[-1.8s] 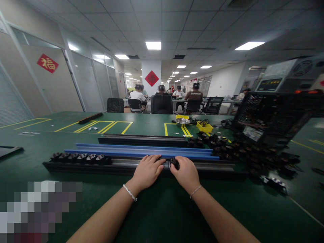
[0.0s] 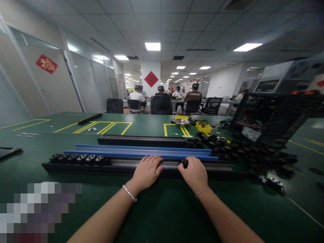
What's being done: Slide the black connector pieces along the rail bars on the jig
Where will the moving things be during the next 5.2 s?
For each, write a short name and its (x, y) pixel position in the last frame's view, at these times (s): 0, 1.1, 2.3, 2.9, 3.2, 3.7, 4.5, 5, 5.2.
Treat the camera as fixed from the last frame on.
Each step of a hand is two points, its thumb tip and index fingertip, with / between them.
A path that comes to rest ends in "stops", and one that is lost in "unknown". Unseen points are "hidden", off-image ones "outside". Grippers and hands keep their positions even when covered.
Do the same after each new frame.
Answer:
black connector piece: (185, 163) (192, 162) (199, 162) (204, 161) (206, 162) (210, 161) (215, 160) (218, 161) (220, 161)
right hand: (183, 163)/(185, 164) (190, 163)/(192, 164) (197, 162)/(199, 164) (201, 162)/(204, 164) (204, 161)/(207, 163) (207, 160)/(211, 162) (212, 160)/(218, 161) (214, 160)/(220, 162) (216, 160)/(222, 161)

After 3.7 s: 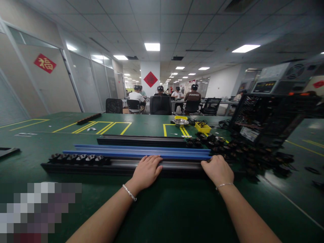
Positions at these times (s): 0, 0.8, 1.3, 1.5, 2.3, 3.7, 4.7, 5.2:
black connector piece: (209, 161) (214, 160) (217, 160) (218, 160) (224, 161) (231, 162) (237, 163) (240, 163)
right hand: (206, 159)/(210, 162) (211, 159)/(216, 160) (213, 159)/(219, 161) (215, 159)/(221, 161) (220, 160)/(226, 162) (226, 160)/(231, 161) (231, 161)/(236, 161) (234, 162)/(238, 160)

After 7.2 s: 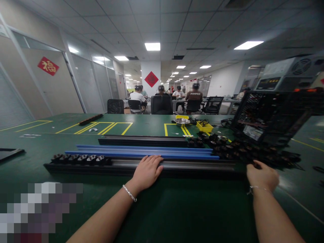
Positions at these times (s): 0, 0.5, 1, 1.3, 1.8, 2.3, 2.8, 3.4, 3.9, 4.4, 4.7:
black connector piece: (257, 165) (254, 168) (266, 167) hidden hidden hidden hidden hidden hidden hidden hidden
left hand: (163, 166)/(164, 159) (163, 166)/(164, 159) (162, 167)/(162, 159) (151, 158)/(150, 155) (104, 159)/(105, 155) (104, 160)/(104, 157) (105, 161)/(106, 157) (107, 161)/(109, 158) (113, 161)/(112, 160) (115, 161)/(114, 163) (118, 161)/(116, 163)
right hand: (250, 164)/(253, 161) (247, 167)/(247, 165) (261, 168)/(262, 162) (214, 158)/(209, 154) (209, 161)/(204, 157) stops

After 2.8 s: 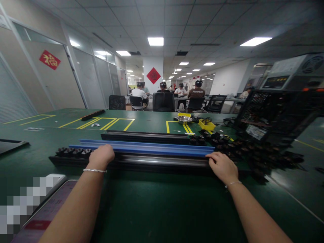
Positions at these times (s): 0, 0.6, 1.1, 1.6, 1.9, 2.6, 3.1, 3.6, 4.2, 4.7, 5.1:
black connector piece: hidden hidden hidden hidden hidden (128, 155) (133, 154) (139, 154) (142, 154) (145, 154) (147, 155)
left hand: (108, 155)/(109, 151) (111, 156)/(112, 153) (116, 156)/(115, 155) (118, 156)/(117, 158) (121, 156)/(119, 157) (127, 156)/(126, 153) (132, 156)/(131, 153) (139, 156)/(137, 153) (143, 157)/(140, 153) (146, 157)/(143, 154) (147, 157)/(145, 154)

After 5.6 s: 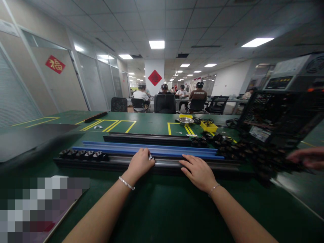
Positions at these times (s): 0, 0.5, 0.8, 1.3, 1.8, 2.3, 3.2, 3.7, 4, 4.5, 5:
black connector piece: (151, 157) (153, 158) (155, 158) (157, 158) (159, 159) (160, 159) (161, 159) (163, 159) (166, 160) (169, 160) (171, 160)
left hand: (151, 160)/(150, 157) (154, 160)/(152, 156) (155, 160)/(153, 157) (158, 160)/(157, 156) (161, 161)/(159, 155) (162, 162)/(160, 155) (161, 163)/(161, 154) (157, 161)/(162, 151) (159, 162)/(163, 155) (159, 163)/(164, 157) (165, 165)/(166, 157)

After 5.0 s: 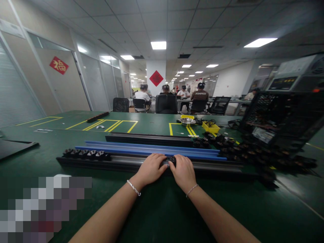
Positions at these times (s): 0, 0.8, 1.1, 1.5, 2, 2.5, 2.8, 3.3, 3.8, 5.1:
black connector piece: (173, 160) (179, 160) (179, 160) (182, 160) (184, 161) (187, 161) (189, 161) (194, 161) (198, 161) (214, 160)
right hand: (171, 161)/(173, 158) (177, 162)/(178, 159) (178, 162)/(179, 159) (181, 162)/(182, 159) (182, 162)/(183, 160) (186, 161)/(187, 161) (188, 161)/(189, 160) (192, 162)/(193, 162) (196, 161)/(198, 161) (212, 161)/(215, 159)

